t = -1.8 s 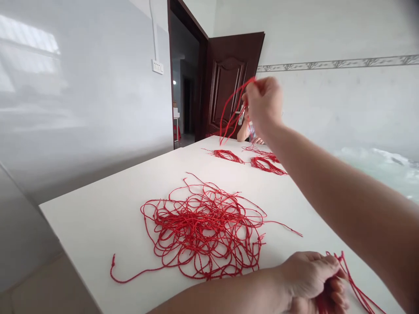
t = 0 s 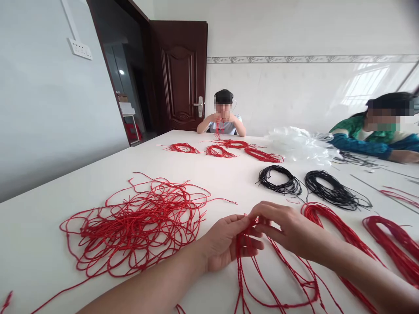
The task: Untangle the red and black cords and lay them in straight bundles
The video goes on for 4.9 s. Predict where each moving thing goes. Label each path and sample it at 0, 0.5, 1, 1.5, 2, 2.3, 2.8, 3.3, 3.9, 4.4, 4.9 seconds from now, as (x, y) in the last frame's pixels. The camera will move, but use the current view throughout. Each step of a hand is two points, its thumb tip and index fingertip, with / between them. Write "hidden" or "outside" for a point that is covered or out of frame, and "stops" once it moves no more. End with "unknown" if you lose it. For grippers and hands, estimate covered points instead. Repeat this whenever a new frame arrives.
bundle of red cords: (252, 253) (254, 257) (247, 256) (253, 262) (258, 259) (259, 256) (253, 243) (251, 246) (257, 253) (262, 261) (254, 273)
single red cord: hidden hidden (176, 189) (192, 160) (228, 153) (239, 180) (242, 200) (247, 201) (256, 201) (244, 200) (244, 180)
left hand: (250, 217)/(259, 225) (260, 231)/(262, 233) (257, 244)/(263, 245) (259, 244)/(264, 255) (256, 231)/(260, 242) (254, 231)/(260, 240) (249, 222)/(257, 231) (250, 222)/(257, 233) (250, 219)/(255, 224) (260, 228)/(262, 229) (255, 242)/(263, 256)
right hand: (261, 223)/(252, 225) (258, 224)/(250, 221) (179, 183)/(183, 186) (195, 94)/(195, 91) (234, 113)/(235, 110) (262, 160)/(262, 161) (267, 223)/(262, 222) unknown

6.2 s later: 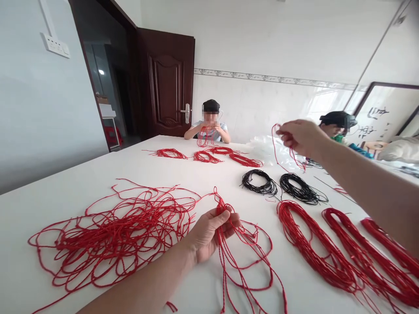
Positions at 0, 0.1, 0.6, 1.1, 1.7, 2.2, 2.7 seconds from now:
bundle of red cords: (232, 244) (231, 245) (233, 245) (235, 244) (237, 245) (238, 248) (239, 259)
single red cord: (283, 150) (282, 171) (241, 237) hidden hidden hidden hidden
left hand: (228, 213)/(232, 212) (228, 212)/(231, 211) (227, 208)/(233, 210) (230, 208)/(237, 208) (231, 210)/(236, 209) (227, 206)/(240, 208) (233, 213)/(251, 230)
right hand: (281, 131)/(286, 129) (269, 150)/(272, 150) (230, 219)/(237, 218) (236, 217)/(238, 208) (239, 212)/(237, 199) (237, 215)/(233, 201) (232, 239)/(224, 209)

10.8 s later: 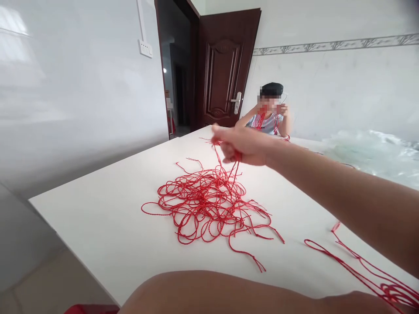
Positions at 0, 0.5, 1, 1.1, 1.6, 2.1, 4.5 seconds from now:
bundle of red cords: hidden hidden (394, 299) (394, 305) outside outside hidden
single red cord: (226, 170) (259, 134) (308, 156) (324, 138) (308, 145) (343, 153) (316, 155)
right hand: (211, 132)/(216, 146) (272, 101)/(276, 98) (333, 96)/(339, 91) (330, 101)/(336, 97) (350, 95)/(353, 93) (366, 117)/(363, 117) (352, 106)/(355, 111)

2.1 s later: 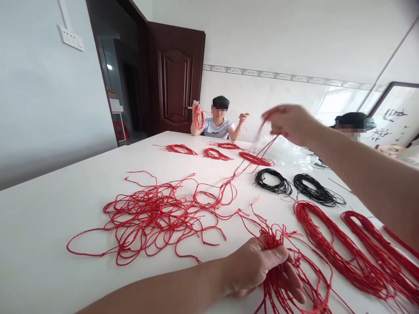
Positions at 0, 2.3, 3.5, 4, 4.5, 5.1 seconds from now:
bundle of red cords: (282, 270) hidden (282, 274) (294, 265) (296, 271) (271, 260)
single red cord: (252, 157) (238, 160) hidden hidden hidden hidden
single red cord: hidden hidden (248, 207) (240, 204) (267, 145) (287, 234)
right hand: (259, 133)/(258, 132) (251, 125)/(253, 128) (299, 270)/(301, 273) (233, 182)/(234, 181) (278, 131)/(278, 131) (279, 209)/(279, 209)

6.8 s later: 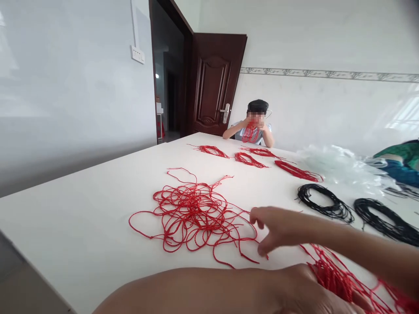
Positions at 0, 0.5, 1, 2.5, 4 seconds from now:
bundle of red cords: hidden hidden (313, 267) (328, 261) (321, 266)
single red cord: (245, 240) (224, 196) hidden (333, 230) (334, 239)
right hand: (260, 244)/(255, 223) (211, 168)/(210, 169) unknown

